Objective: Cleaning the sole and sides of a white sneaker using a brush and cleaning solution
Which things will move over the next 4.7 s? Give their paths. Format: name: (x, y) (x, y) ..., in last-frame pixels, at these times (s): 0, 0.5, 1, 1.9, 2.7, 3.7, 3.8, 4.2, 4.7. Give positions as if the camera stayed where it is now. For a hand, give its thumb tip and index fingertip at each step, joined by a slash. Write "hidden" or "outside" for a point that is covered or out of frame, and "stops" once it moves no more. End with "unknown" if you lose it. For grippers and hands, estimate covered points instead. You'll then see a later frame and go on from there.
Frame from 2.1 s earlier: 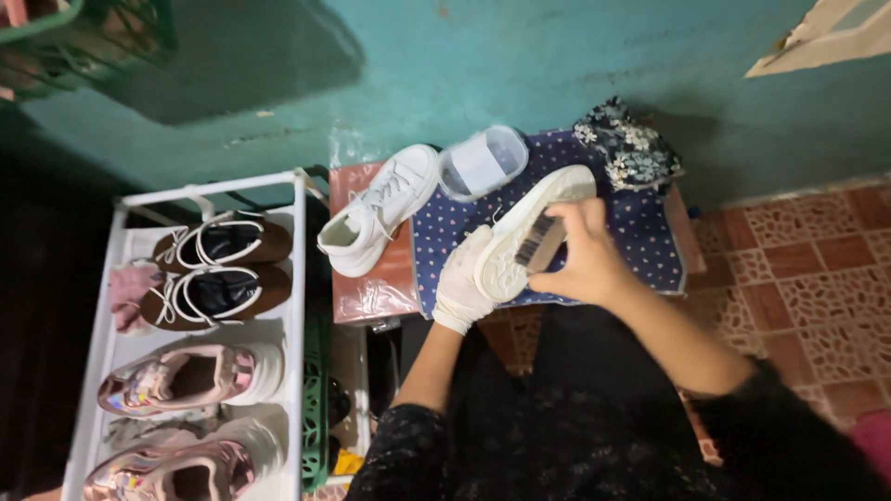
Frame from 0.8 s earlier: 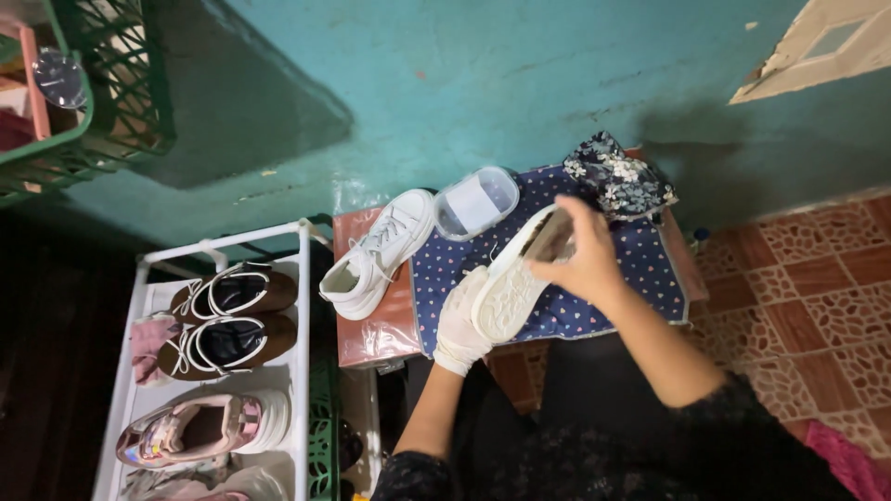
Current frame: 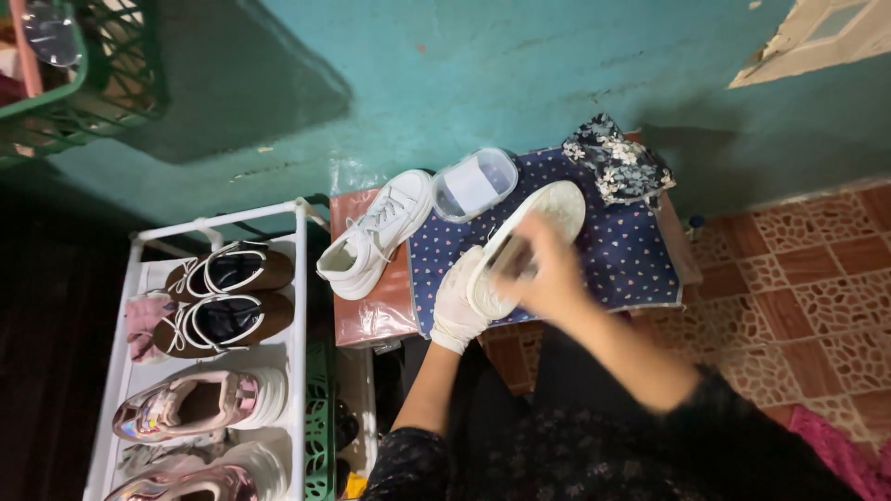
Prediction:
wooden scrub brush: (512, 260) (530, 228) (491, 278) (539, 235) (530, 279) (540, 241) (508, 280) (527, 239) (542, 215)
left hand: (508, 291)/(480, 251) (498, 290)/(477, 249) (501, 286)/(477, 244) (501, 290)/(477, 249) (505, 292)/(481, 251) (495, 284)/(480, 255) (513, 298)/(485, 255) (501, 290)/(484, 256) (467, 259)/(479, 259)
right hand: (501, 271)/(527, 218) (498, 256)/(527, 205) (475, 293)/(499, 240) (512, 271)/(541, 216) (517, 299)/(543, 248) (511, 270)/(546, 220) (497, 290)/(522, 236) (509, 253)/(527, 210) (525, 221)/(540, 194)

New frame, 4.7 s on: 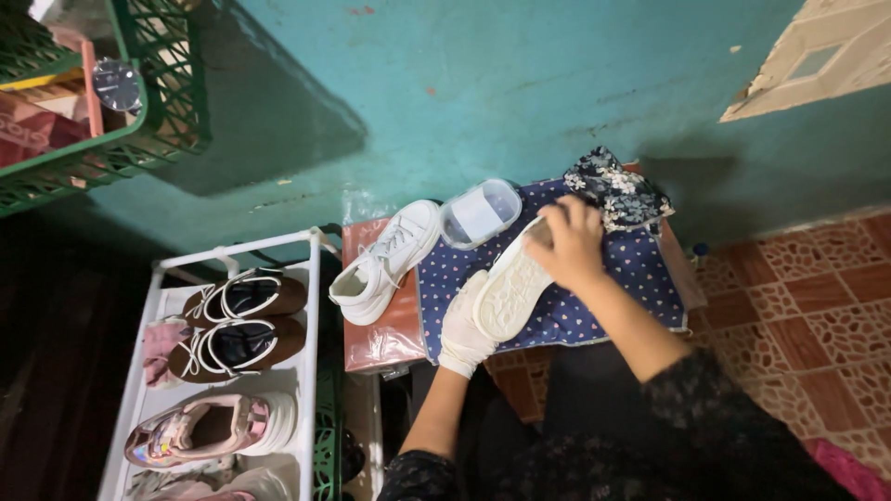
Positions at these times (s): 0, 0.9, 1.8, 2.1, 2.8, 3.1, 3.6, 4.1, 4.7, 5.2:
white sneaker: (525, 274) (525, 268) (526, 257) (529, 242) (517, 272) (529, 252) (514, 268) (517, 269) stops
wooden scrub brush: (542, 234) (557, 207) (496, 293) (505, 276) (523, 243) hidden hidden hidden (550, 240) (557, 241)
left hand: (468, 276)/(480, 277) (466, 274)/(477, 272) (478, 283)/(478, 273) (498, 301)/(483, 269) (489, 295)/(479, 269) (494, 298)/(481, 269) (497, 301)/(489, 269) (510, 314)/(488, 273) (478, 281)/(483, 269) (475, 282)/(481, 272)
right hand: (525, 239)/(539, 213) (542, 212)/(560, 203) (476, 308)/(485, 298) (475, 282)/(483, 270) (500, 250)/(511, 241) (477, 304)/(484, 292) (508, 278)/(517, 268) (513, 280)/(527, 270) (532, 246)/(546, 241) (539, 244)/(553, 238)

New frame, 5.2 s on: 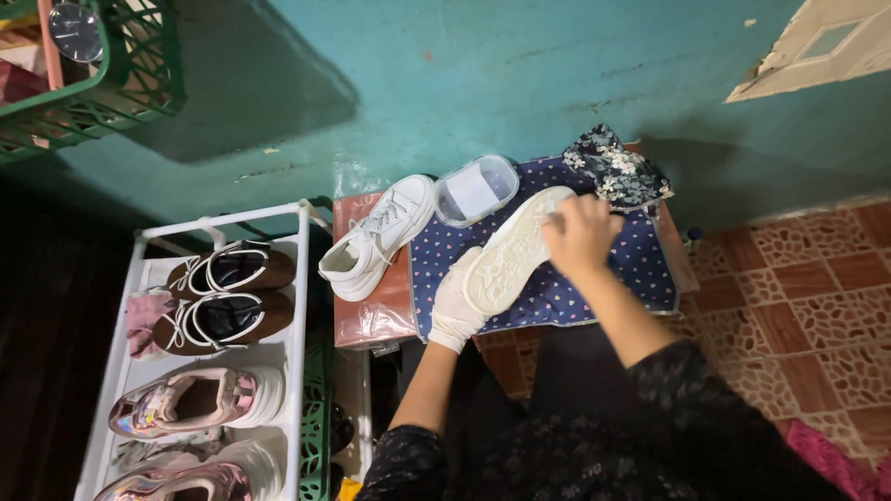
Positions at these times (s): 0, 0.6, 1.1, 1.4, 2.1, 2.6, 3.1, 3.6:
wooden scrub brush: (554, 223) (559, 223) (550, 223) (533, 233) (498, 288) (519, 246) (534, 229) (489, 278)
left hand: (471, 263)/(477, 253) (500, 292)/(481, 254) (468, 266)/(475, 254) (484, 278)/(476, 251) (484, 268)/(487, 247) (465, 264)/(472, 251) (498, 291)/(475, 251) (457, 244)/(481, 244)
right hand: (536, 226)/(551, 220) (544, 223)/(559, 218) (521, 231)/(543, 216) (503, 238)/(536, 223) (479, 303)/(497, 273) (496, 263)/(516, 242) (511, 240)/(537, 227) (476, 283)/(497, 260)

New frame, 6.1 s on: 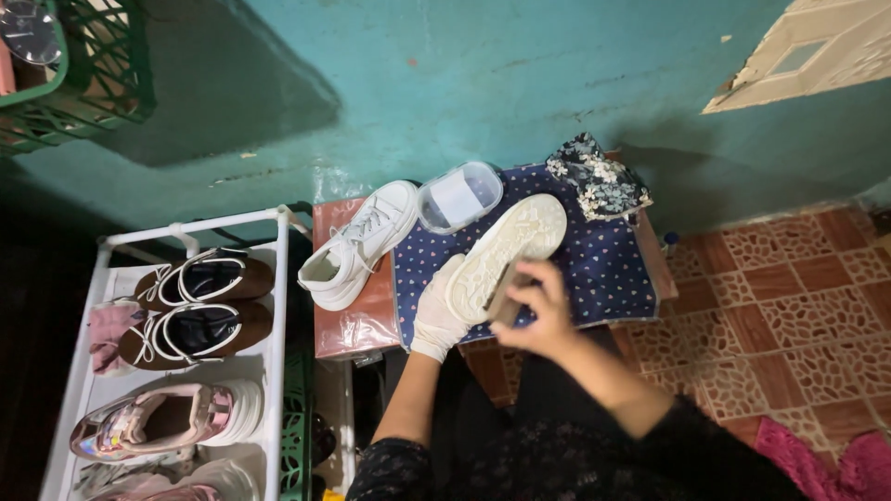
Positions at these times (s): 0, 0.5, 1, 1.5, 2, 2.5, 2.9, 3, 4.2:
wooden scrub brush: (508, 294) (542, 242) (557, 220) (519, 230) (510, 258) (520, 219) (453, 193) (449, 194) (453, 216)
left hand: (470, 286)/(461, 260) (486, 301)/(465, 260) (488, 298)/(473, 265) (493, 299)/(472, 262) (449, 269)/(461, 262) (483, 299)/(465, 260) (462, 275)/(469, 263) (464, 277)/(470, 264) (453, 257)/(469, 254)
right hand: (492, 312)/(512, 285) (516, 265)/(541, 243) (530, 230)/(559, 214) (503, 243)/(525, 220) (491, 276)/(514, 248) (500, 243)/(519, 190) (434, 209)/(459, 182) (429, 209)/(458, 184) (438, 218)/(466, 195)

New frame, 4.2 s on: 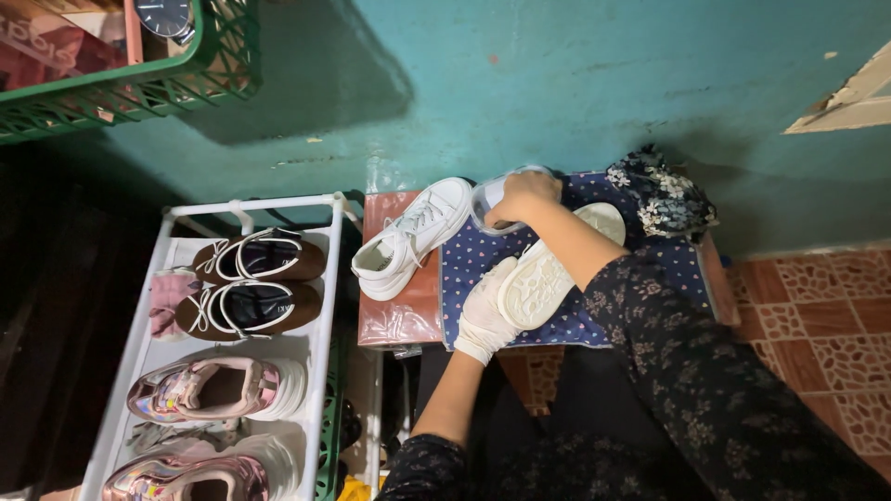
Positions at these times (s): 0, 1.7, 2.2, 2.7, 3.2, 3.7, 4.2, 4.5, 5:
white sneaker: (551, 271) (563, 283) (579, 281) (560, 271) stops
wooden scrub brush: (501, 220) (568, 255) (608, 236) (588, 277) (586, 270) (586, 270) (595, 236) (515, 204) (503, 206)
clear plastic container: (496, 202) (496, 202) (496, 202) (496, 202) (517, 194) (509, 195) (509, 196) (503, 189) (498, 187)
left hand: (499, 262)/(515, 260) (506, 277)/(510, 264) (536, 311)/(515, 266) (487, 262)/(483, 229) (499, 236)/(496, 226) (501, 233)/(491, 230) (501, 240)/(497, 234) (499, 244)/(490, 231) (492, 241)/(491, 236)
right hand: (487, 221)/(515, 200) (538, 287)/(566, 239) (587, 253)/(629, 222) (564, 306)/(599, 276) (566, 302)/(602, 275) (564, 301)/(599, 273) (576, 262)/(618, 225) (502, 222)/(530, 183) (491, 226)/(514, 192)

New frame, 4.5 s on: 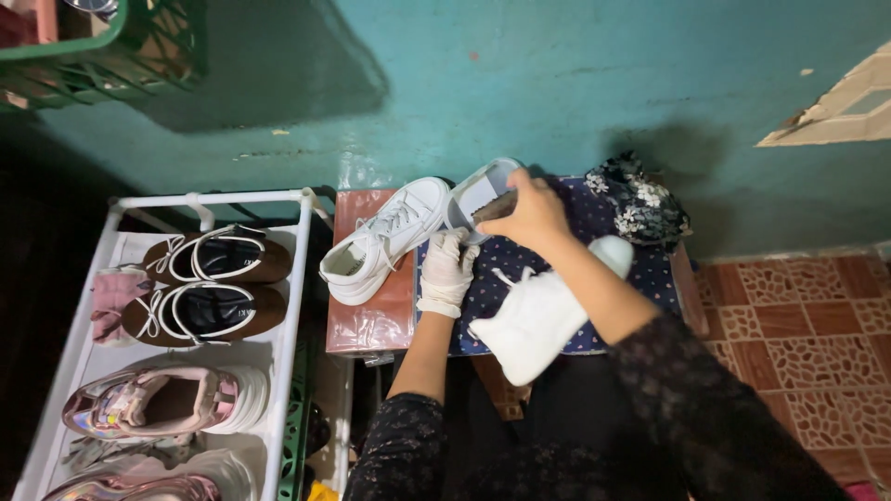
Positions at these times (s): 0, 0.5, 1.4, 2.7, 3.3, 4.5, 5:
white sneaker: (547, 312) (547, 312) (547, 312) (548, 296) (551, 284) (544, 292) (546, 290)
wooden scrub brush: (496, 210) (482, 211) (496, 185) (572, 240) (539, 301) (568, 283) (583, 269)
clear plastic container: (483, 193) (478, 192) (480, 210) (484, 220) stops
left hand: (478, 250)/(469, 237) (471, 247)/(470, 242) (455, 242)/(444, 215) (504, 296)/(502, 286) (487, 293)/(491, 276) (471, 273)/(491, 271) (472, 274)/(491, 274)
right hand: (482, 229)/(511, 189) (470, 232)/(494, 197) (488, 179)/(504, 163) (567, 264)/(587, 213) (530, 319)/(547, 272) (542, 316)/(557, 283) (558, 291)/(589, 249)

